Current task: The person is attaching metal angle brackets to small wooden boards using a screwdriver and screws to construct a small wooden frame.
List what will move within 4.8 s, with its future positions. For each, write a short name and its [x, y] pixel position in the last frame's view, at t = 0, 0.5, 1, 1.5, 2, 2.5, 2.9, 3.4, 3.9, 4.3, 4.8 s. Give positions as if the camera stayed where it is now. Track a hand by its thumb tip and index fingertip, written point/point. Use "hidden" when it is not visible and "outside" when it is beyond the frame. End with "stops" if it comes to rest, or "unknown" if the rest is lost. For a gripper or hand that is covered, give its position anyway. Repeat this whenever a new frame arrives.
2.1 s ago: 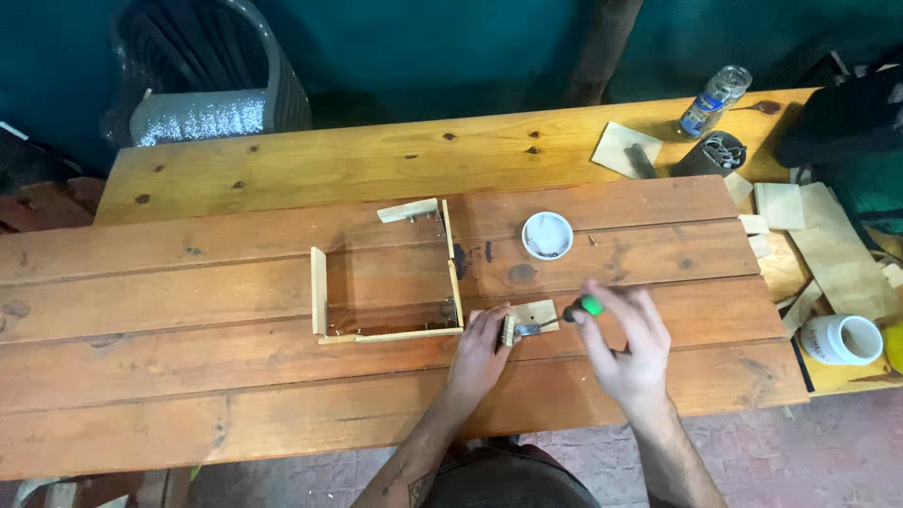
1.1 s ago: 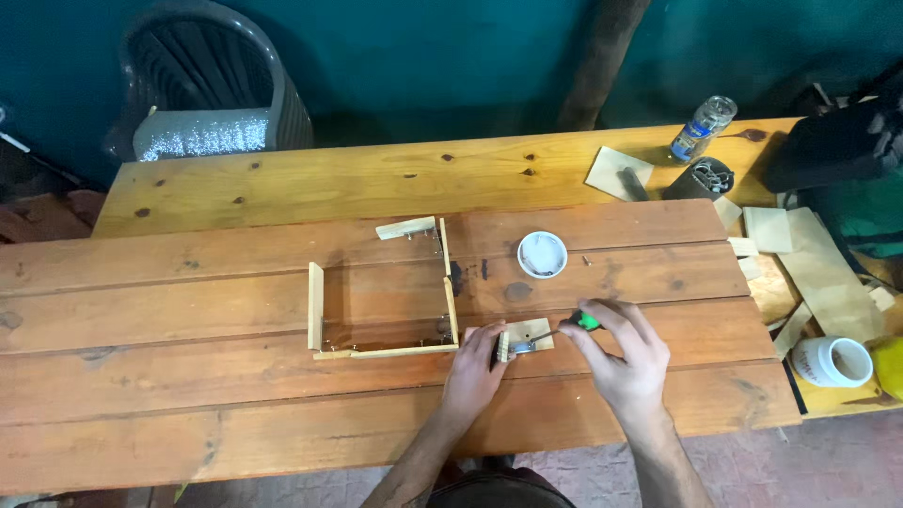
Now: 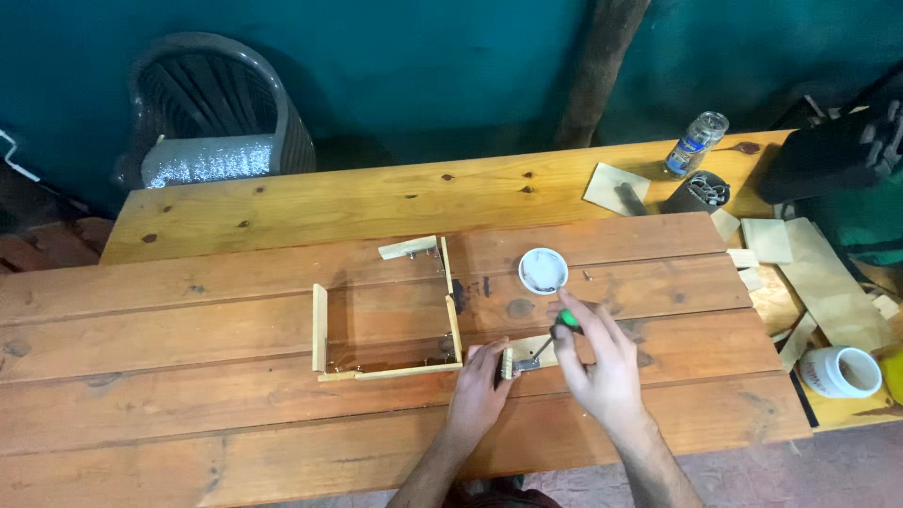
green and black screwdriver: [557, 330] [588, 327] [578, 377] [595, 294] [594, 277] [561, 326] [568, 347] [551, 349] [547, 349] stops
right hand: [562, 329]/[561, 294] [565, 315]/[567, 305] [540, 362]/[545, 361] [561, 283]/[559, 275] [554, 267]/[550, 258] [558, 319]/[563, 297] [565, 348]/[571, 330] [548, 351]/[557, 313] [533, 348]/[540, 324] [541, 351]/[527, 328] [554, 350]/[534, 328]

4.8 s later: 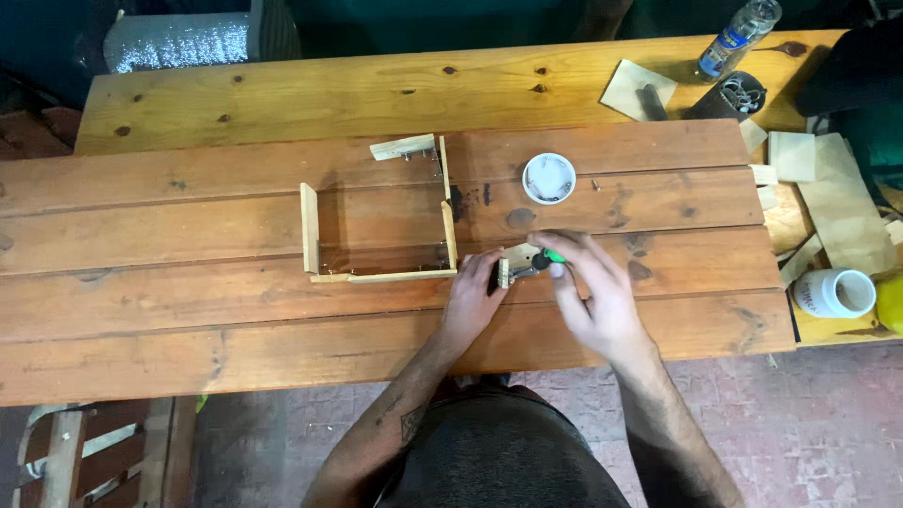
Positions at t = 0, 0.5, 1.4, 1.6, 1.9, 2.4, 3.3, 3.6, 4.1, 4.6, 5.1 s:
green and black screwdriver: [542, 260] [531, 266] [543, 267] [544, 263] [543, 264] [582, 273] [566, 291] [594, 232] [587, 219] [640, 299] [666, 314]
small flat wooden board with holes: [521, 258] [521, 258] [521, 258] [521, 258] [521, 258] [521, 258] [521, 258] [521, 258] [521, 258] [580, 255] [622, 255]
right hand: [556, 259]/[537, 235] [537, 274]/[521, 249] [547, 268]/[545, 239] [549, 268]/[551, 232] [549, 267]/[549, 241] [591, 273]/[574, 253] [524, 283]/[525, 273] [557, 213]/[554, 207] [554, 219]/[546, 202] [578, 287]/[605, 267] [605, 277]/[638, 268]

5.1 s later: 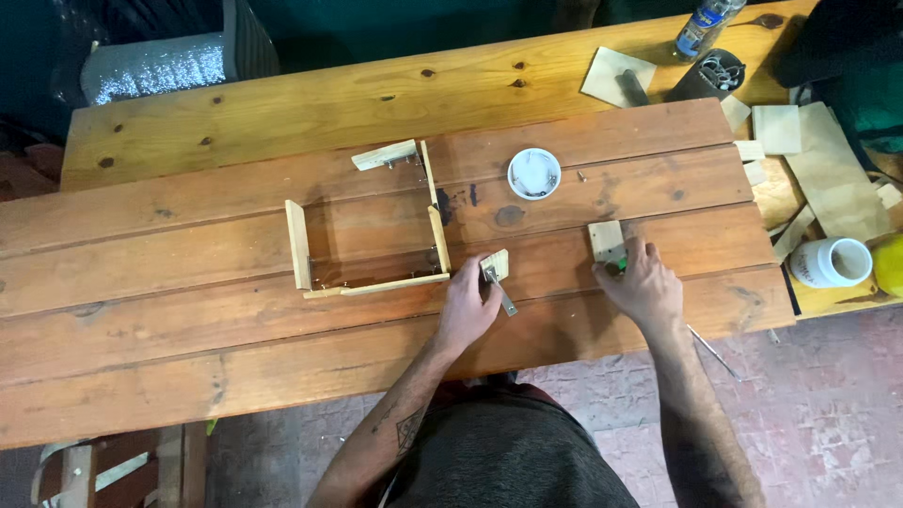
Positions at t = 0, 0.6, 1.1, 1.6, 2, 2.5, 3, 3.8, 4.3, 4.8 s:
green and black screwdriver: [659, 299] [573, 296] [578, 302] [581, 300] [589, 258] [632, 248] [653, 294] [677, 336] [577, 261] [575, 264]
small flat wooden board with holes: [608, 244] [605, 248] [605, 248] [605, 248] [605, 248] [605, 248] [605, 259] [614, 315] [598, 335] [598, 335]
small wooden block with metal angle bracket: [494, 268] [512, 285] [511, 296] [515, 286] stops
left hand: [494, 285]/[492, 254] [502, 297]/[514, 272] [496, 289]/[508, 279] [516, 302]/[509, 273] stops
right hand: [595, 268]/[627, 256] [531, 292]/[513, 271] [527, 308]/[529, 285] [527, 303]/[528, 271] [573, 261]/[575, 224] [616, 240]/[618, 222] [596, 278]/[615, 242] [606, 305]/[635, 271] [574, 266]/[582, 239] [577, 264]/[586, 242]

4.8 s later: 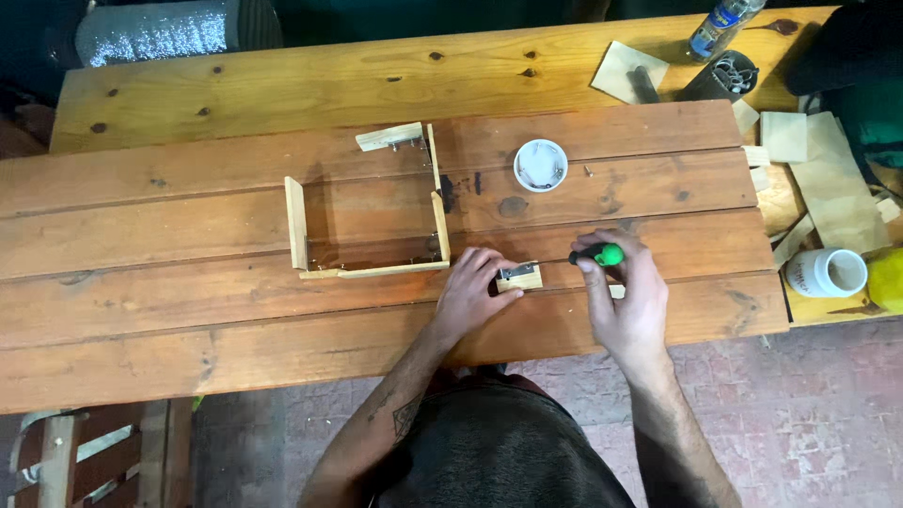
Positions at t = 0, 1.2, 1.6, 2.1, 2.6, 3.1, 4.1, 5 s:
green and black screwdriver: [583, 257] [547, 247] [545, 242] [553, 237] [554, 237] [552, 231] [563, 237] [569, 246]
right hand: [585, 257]/[595, 235] [552, 250]/[538, 223] [551, 240]/[545, 211] [560, 230]/[558, 195] [557, 231]/[568, 185] [559, 218]/[557, 186] [567, 231]/[579, 185] [569, 240]/[572, 216]

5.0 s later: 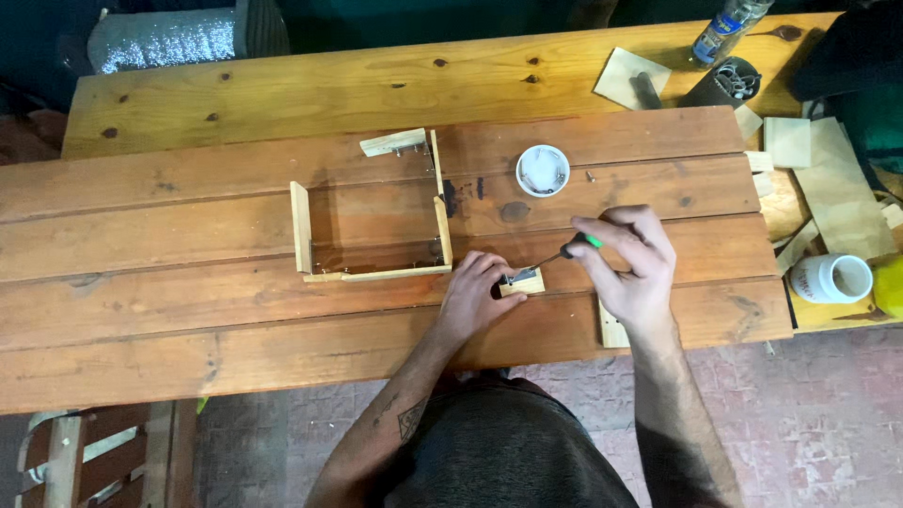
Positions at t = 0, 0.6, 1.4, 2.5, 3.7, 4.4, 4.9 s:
green and black screwdriver: [571, 250] [575, 243] [578, 247] [567, 242] [586, 287] [602, 217] [601, 166]
right hand: [572, 244]/[575, 220] [578, 230]/[595, 197] [601, 237]/[585, 213] [584, 233]/[573, 203] [531, 271]/[540, 265] [559, 195]/[559, 187] [591, 176]/[593, 144]

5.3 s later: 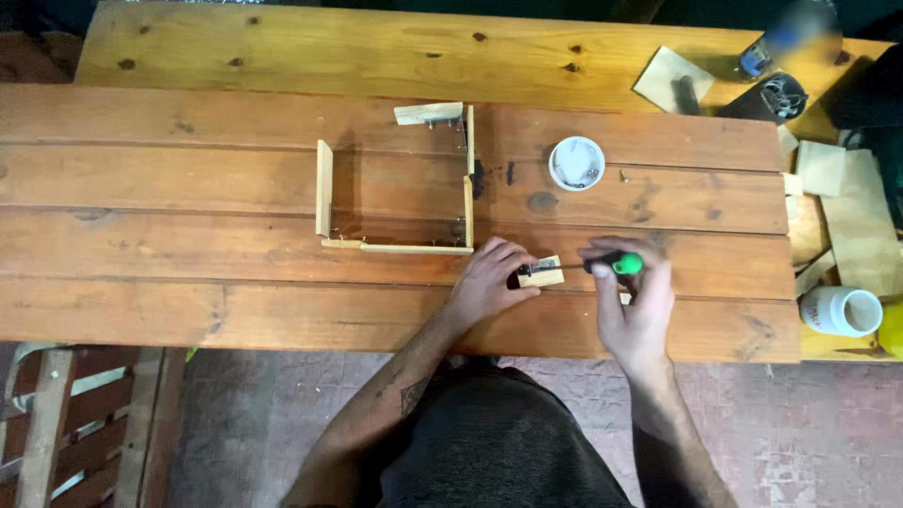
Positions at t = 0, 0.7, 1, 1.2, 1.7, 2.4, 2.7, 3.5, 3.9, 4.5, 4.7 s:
green and black screwdriver: [595, 265] [597, 268] [594, 267] [591, 267] [589, 264] [571, 250] [566, 253] [564, 248] [555, 250] [562, 253] [564, 253]
right hand: [599, 259]/[618, 238] [595, 263]/[623, 252] [579, 260]/[613, 253] [570, 261]/[603, 254] [569, 256]/[599, 242] [566, 257]/[573, 219] [564, 257]/[566, 223] [567, 238]/[549, 222] [558, 245]/[539, 218] [572, 247]/[550, 226] [556, 252]/[565, 219]

